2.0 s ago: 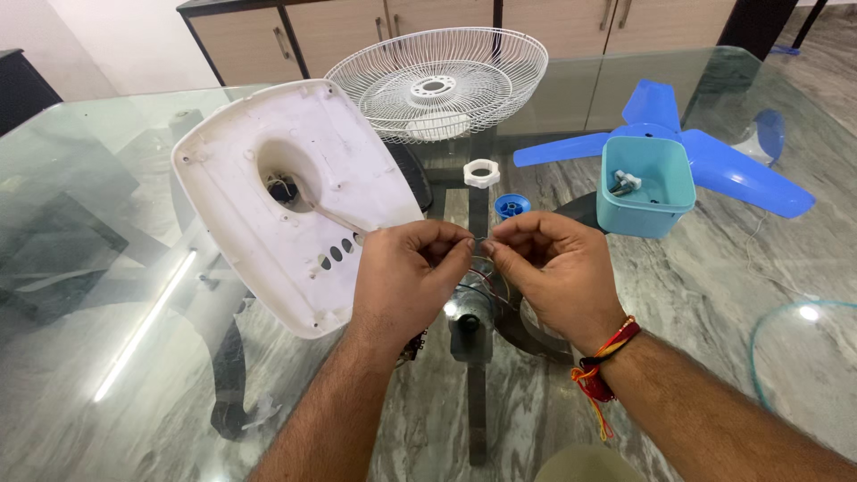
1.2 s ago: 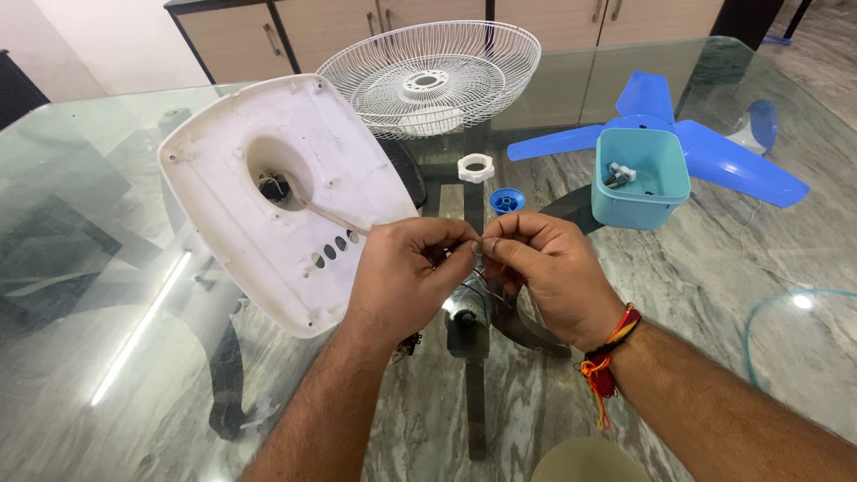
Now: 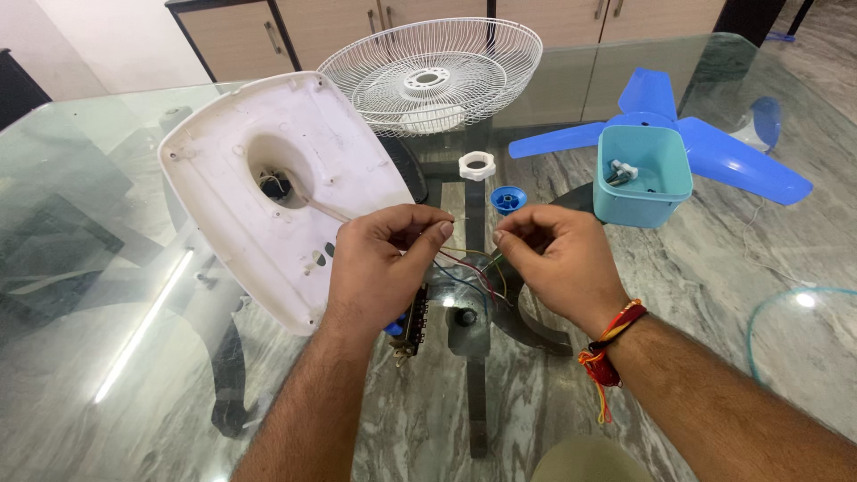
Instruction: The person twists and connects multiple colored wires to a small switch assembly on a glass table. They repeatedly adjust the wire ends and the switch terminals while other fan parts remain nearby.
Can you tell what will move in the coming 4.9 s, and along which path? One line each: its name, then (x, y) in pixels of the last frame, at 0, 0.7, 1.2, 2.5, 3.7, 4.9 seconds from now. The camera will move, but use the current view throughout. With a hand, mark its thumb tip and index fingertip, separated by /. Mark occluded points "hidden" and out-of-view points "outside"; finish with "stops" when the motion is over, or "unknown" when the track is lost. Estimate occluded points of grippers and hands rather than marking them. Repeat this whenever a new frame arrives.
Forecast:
bundle of colored wires: (469, 262) (457, 245) (470, 248) (482, 248) (479, 260) (464, 258)
switch assembly with blue buttons: (408, 325) (407, 317) (408, 332) (426, 333) stops
left hand: (445, 230)/(445, 223) (414, 215)/(418, 213) (450, 269)/(458, 252) (479, 261)/(481, 239) (461, 259)/(461, 250) (449, 289)/(460, 275)
right hand: (498, 235)/(495, 232) (492, 278)/(510, 268) (506, 244)/(501, 240) (495, 254)/(497, 233) (515, 228)/(512, 223) (480, 286)/(485, 271)

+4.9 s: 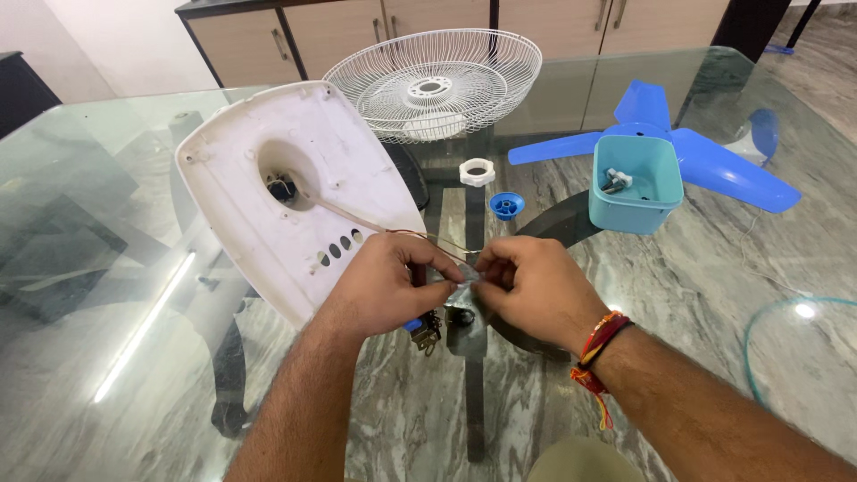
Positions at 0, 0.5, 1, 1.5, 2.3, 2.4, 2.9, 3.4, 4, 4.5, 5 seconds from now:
left hand: (448, 291)/(459, 278) (455, 277)/(466, 254) (451, 266)/(449, 255) (477, 265)/(477, 228) (462, 257)/(462, 249) (461, 259)/(460, 250) (470, 264)/(467, 256) (464, 249)/(464, 244) (466, 263)/(466, 254) (462, 256)/(461, 248) (468, 255)/(466, 247)
right hand: (479, 288)/(484, 275) (491, 274)/(488, 268) (496, 257)/(482, 248) (489, 263)/(484, 258) (480, 260)/(472, 237) (486, 258)/(480, 247) (490, 257)/(482, 262) (485, 255)/(482, 243) (485, 256)/(471, 260) (486, 258)/(481, 250) (498, 272)/(486, 237)

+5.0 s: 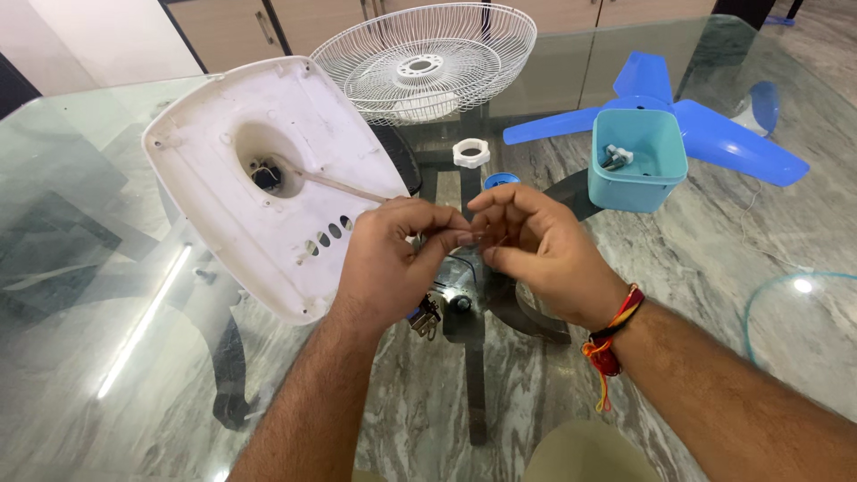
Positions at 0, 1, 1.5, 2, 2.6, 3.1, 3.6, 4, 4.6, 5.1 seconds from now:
right hand: (492, 255)/(480, 219) (482, 235)/(475, 219) (484, 216)/(473, 243) (486, 230)/(478, 230) (479, 233)/(476, 223) (477, 240)/(476, 228) (480, 241)/(474, 220) (478, 241)/(470, 223) (479, 243)/(468, 225) (481, 236)/(469, 225)

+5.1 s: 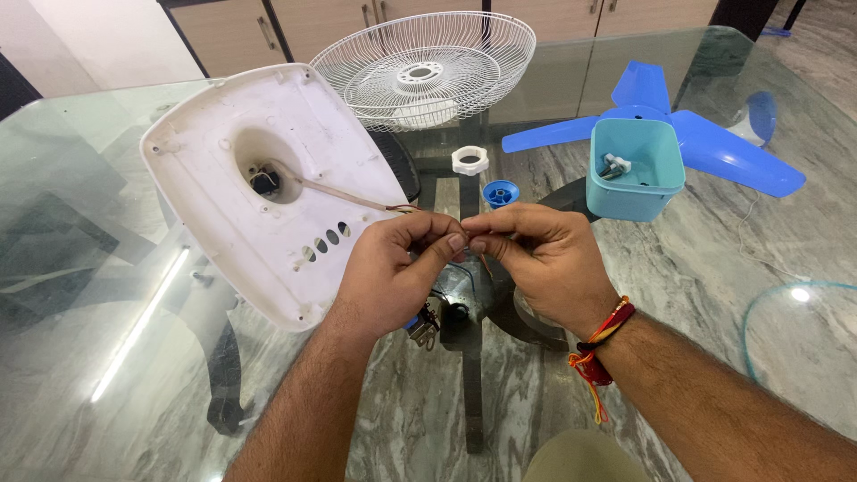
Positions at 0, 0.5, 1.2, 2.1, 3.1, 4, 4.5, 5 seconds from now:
right hand: (481, 242)/(468, 230) (480, 245)/(474, 234) (479, 246)/(473, 241) (483, 252)/(475, 218) (479, 253)/(474, 238) (478, 255)/(476, 249) (478, 258)/(471, 218) (476, 248)/(477, 238)

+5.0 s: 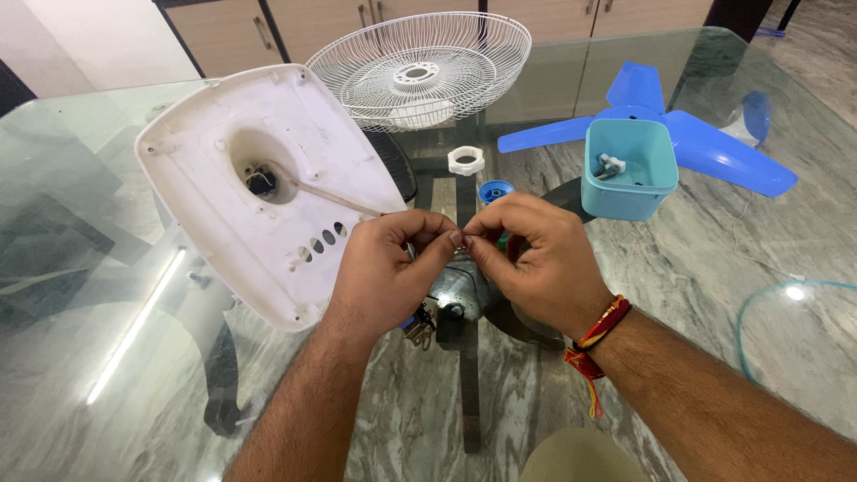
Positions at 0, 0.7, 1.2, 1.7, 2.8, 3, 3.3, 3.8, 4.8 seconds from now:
bundle of colored wires: (461, 245) (454, 245) (450, 247) (451, 248) (457, 265) (460, 262) (459, 252) (450, 213) (455, 236)
left hand: (453, 242)/(453, 240) (446, 242)/(450, 243) (440, 250)/(442, 247) (423, 247)/(428, 240) (437, 278)/(453, 270) (441, 280)/(449, 273) (445, 258)/(453, 220) (432, 217)/(433, 209) (448, 224)/(448, 223)
right hand: (472, 247)/(473, 238) (466, 248)/(460, 233) (467, 263)/(459, 234) (476, 286)/(484, 279) (466, 288)/(474, 262) (471, 279)/(476, 268) (479, 264)/(490, 257) (474, 238)/(475, 219) (483, 235)/(477, 219)

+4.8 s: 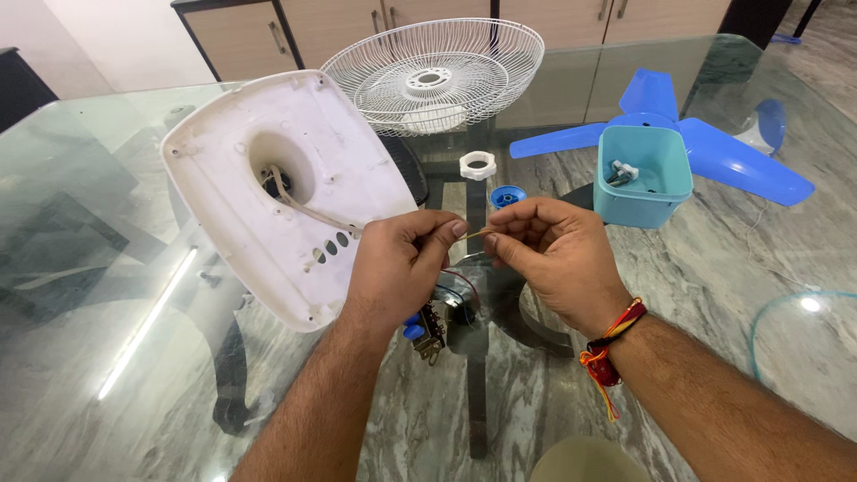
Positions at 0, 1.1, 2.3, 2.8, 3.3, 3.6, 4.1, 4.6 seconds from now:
left hand: (462, 228)/(461, 227) (464, 235)/(466, 235) (462, 224)/(463, 217) (472, 230)/(468, 226) (472, 234)/(469, 222) (475, 237)/(479, 237) (476, 238)/(478, 235) (474, 224)/(475, 242)
right hand: (496, 240)/(490, 224) (495, 246)/(488, 223) (490, 289)/(501, 276) (493, 286)/(505, 276) (494, 254)/(502, 250) (496, 249)/(488, 224) (494, 240)/(490, 236) (492, 244)/(487, 245)

